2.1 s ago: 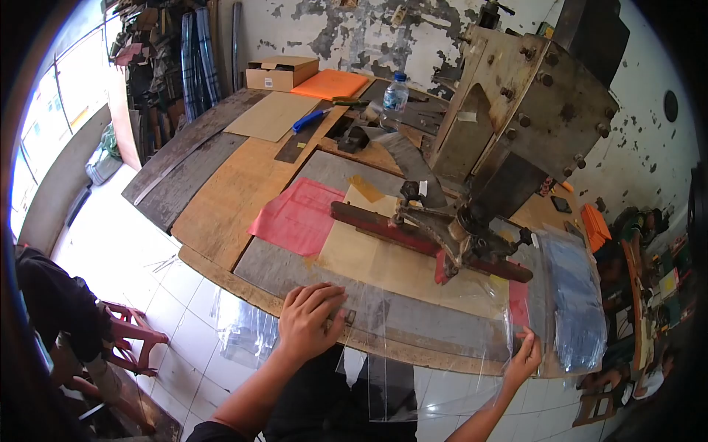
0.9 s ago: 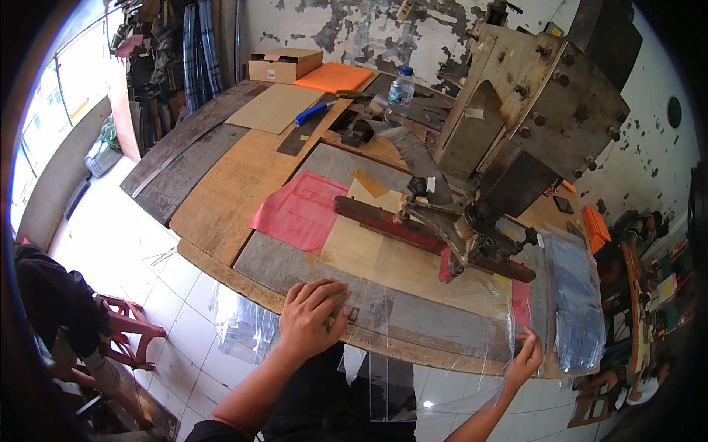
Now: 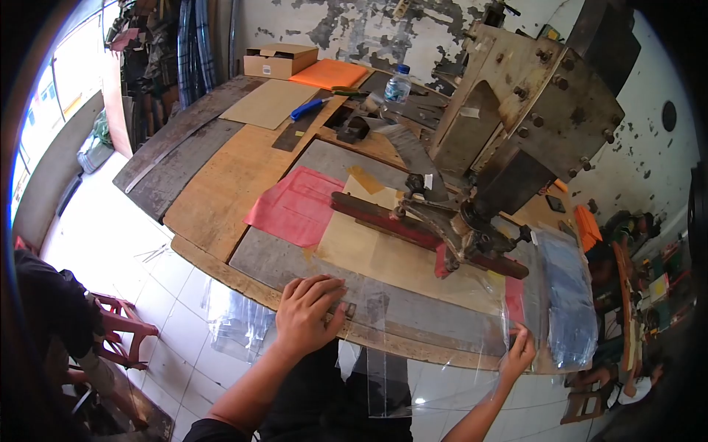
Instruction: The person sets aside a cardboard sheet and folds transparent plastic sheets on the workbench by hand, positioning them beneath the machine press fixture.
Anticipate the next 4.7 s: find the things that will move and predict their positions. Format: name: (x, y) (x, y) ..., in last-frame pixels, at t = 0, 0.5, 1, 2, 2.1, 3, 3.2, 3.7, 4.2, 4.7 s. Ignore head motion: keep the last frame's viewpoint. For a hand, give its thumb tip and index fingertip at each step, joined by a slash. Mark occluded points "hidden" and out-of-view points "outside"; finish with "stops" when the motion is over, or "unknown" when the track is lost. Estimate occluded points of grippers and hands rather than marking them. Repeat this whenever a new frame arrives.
clear plastic sheet: (431, 340) (430, 341) (426, 324) (437, 363) (432, 369) (410, 374) (417, 346) (426, 349) (428, 348) (434, 348)
right hand: (525, 330)/(516, 326) (527, 321)/(517, 317) (510, 307)/(512, 293) (495, 435)/(509, 417) (489, 427)/(504, 411) (488, 370)/(494, 362) (518, 380)/(524, 367) (532, 367)/(537, 357) (527, 358)/(530, 350) (525, 357)/(527, 349)

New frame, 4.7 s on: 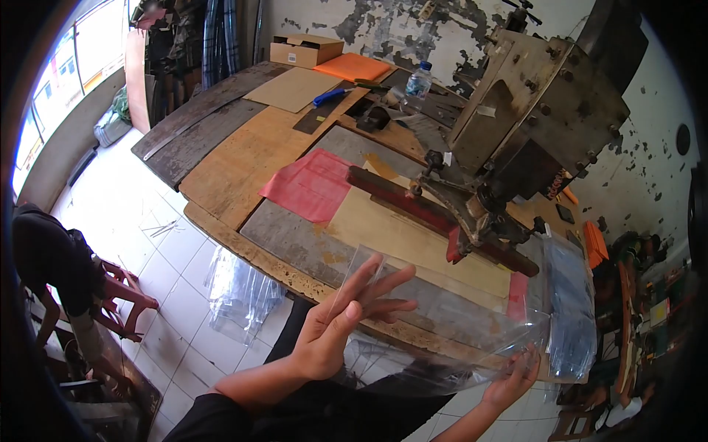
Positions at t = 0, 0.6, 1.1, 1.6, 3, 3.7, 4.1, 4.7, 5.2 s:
clear plastic sheet: (437, 329) (438, 329) (423, 329) (421, 332) (384, 333) (382, 332) (414, 346) (434, 363) (437, 362)
left hand: (355, 304)/(374, 252) (351, 300)/(377, 250) (339, 287)/(363, 243) (332, 317)/(390, 256) (409, 358)/(419, 349) (414, 335)/(417, 327) (430, 344)/(436, 334) (442, 355)/(442, 334) (422, 346)/(425, 336)
right hand: (526, 354)/(528, 346) (529, 356)/(529, 349) (528, 362)/(530, 353) (521, 367)/(524, 358) (428, 368)/(448, 339) (420, 380)/(425, 356) (444, 376)/(467, 349) (458, 352)/(467, 340) (478, 342)/(481, 336)

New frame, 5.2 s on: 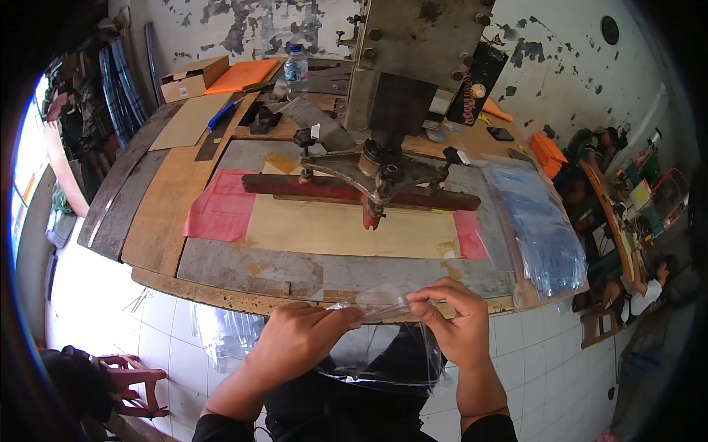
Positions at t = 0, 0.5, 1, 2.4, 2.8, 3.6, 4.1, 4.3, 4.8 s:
clear plastic sheet: (374, 340) (375, 339) (376, 317) (368, 321) (363, 317) (361, 320) (353, 316) (353, 315) (360, 320)
left hand: (353, 327)/(350, 317) (352, 325)/(351, 316) (310, 293)/(316, 281) (298, 266)/(302, 249) (289, 256)/(295, 244) (265, 238)/(273, 227) (252, 240)/(259, 230) (255, 242)/(262, 232) (276, 251)/(282, 246)
right hand: (411, 307)/(414, 298) (418, 300)/(422, 297) (470, 264)/(465, 264) (453, 265)/(450, 266) (456, 268)/(451, 274) (460, 279)/(458, 283) (446, 284)/(446, 286) (447, 276)/(445, 279) (456, 269)/(453, 271)

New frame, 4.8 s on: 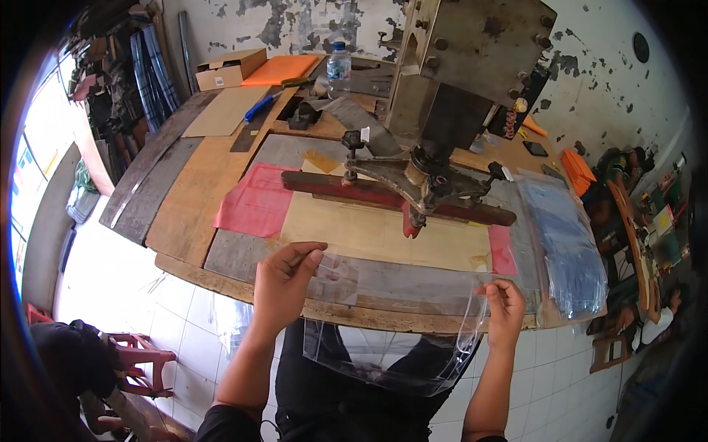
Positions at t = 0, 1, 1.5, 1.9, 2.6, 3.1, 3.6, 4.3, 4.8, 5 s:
clear plastic sheet: (393, 328) (385, 330) (383, 330) (385, 329) (411, 337) (414, 325) (425, 338) (411, 317) (416, 318) (412, 313)
left hand: (316, 253)/(321, 247) (300, 242)/(306, 239) (293, 245)/(299, 244) (292, 248)/(298, 247) (323, 310)/(328, 309) (332, 317)/(333, 318) (320, 317)/(324, 315) (326, 252)/(332, 252) (329, 257)/(326, 268) (330, 255)/(328, 267)
right hand: (490, 285)/(486, 286) (467, 309)/(464, 306) (472, 301)/(469, 301) (479, 295)/(473, 297) (485, 324)/(481, 325) (479, 324)/(481, 325) (493, 320)/(496, 319) (482, 290)/(481, 289) stops

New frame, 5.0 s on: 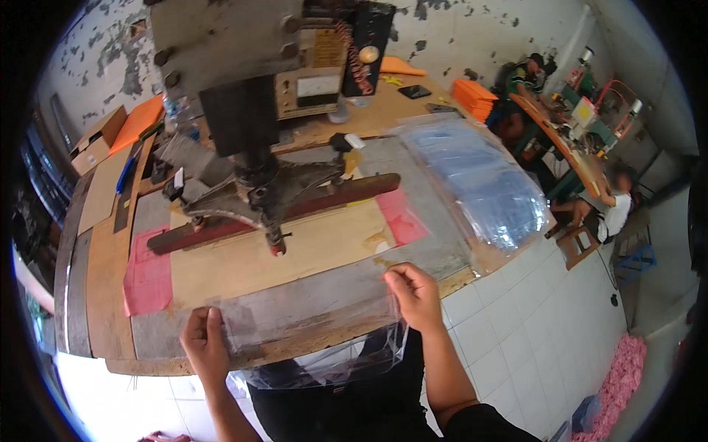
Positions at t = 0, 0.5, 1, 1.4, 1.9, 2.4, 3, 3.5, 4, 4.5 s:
clear plastic sheet: (314, 334) (315, 335) (313, 335) (308, 339) (313, 336) (321, 333) (314, 325) (304, 310) (296, 303) (294, 296)
left hand: (210, 309)/(217, 319) (212, 308)/(218, 313) (216, 311)/(223, 315) (215, 312)/(224, 314) (215, 314)/(223, 320) (212, 311)/(222, 320) (207, 276)/(209, 280) (214, 272)/(212, 268) (211, 274)/(211, 266) (210, 266)/(210, 259)
right hand: (388, 275)/(385, 276) (387, 280)/(383, 281) (392, 277)/(387, 283) (393, 270)/(388, 283) (393, 271)/(389, 284) (391, 273)/(386, 283) (362, 243)/(366, 243) (348, 237)/(353, 231) (360, 242)/(351, 231) (356, 233)/(349, 223)

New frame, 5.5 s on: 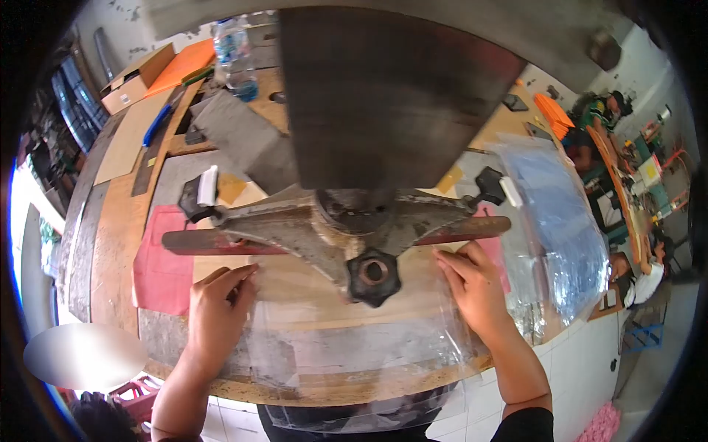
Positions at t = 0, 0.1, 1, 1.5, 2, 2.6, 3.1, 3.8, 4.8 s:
clear plastic sheet: (356, 343) (355, 342) (355, 346) (355, 346) (354, 346) (360, 342) (360, 346) (355, 370) (355, 370)
right hand: (443, 268)/(439, 253) (441, 268)/(437, 254) (444, 265)/(440, 251) (446, 266)/(441, 252) (446, 264)/(441, 251) (448, 267)/(443, 252) (448, 267)/(444, 254) (483, 330)/(484, 312) (498, 327)/(494, 312)

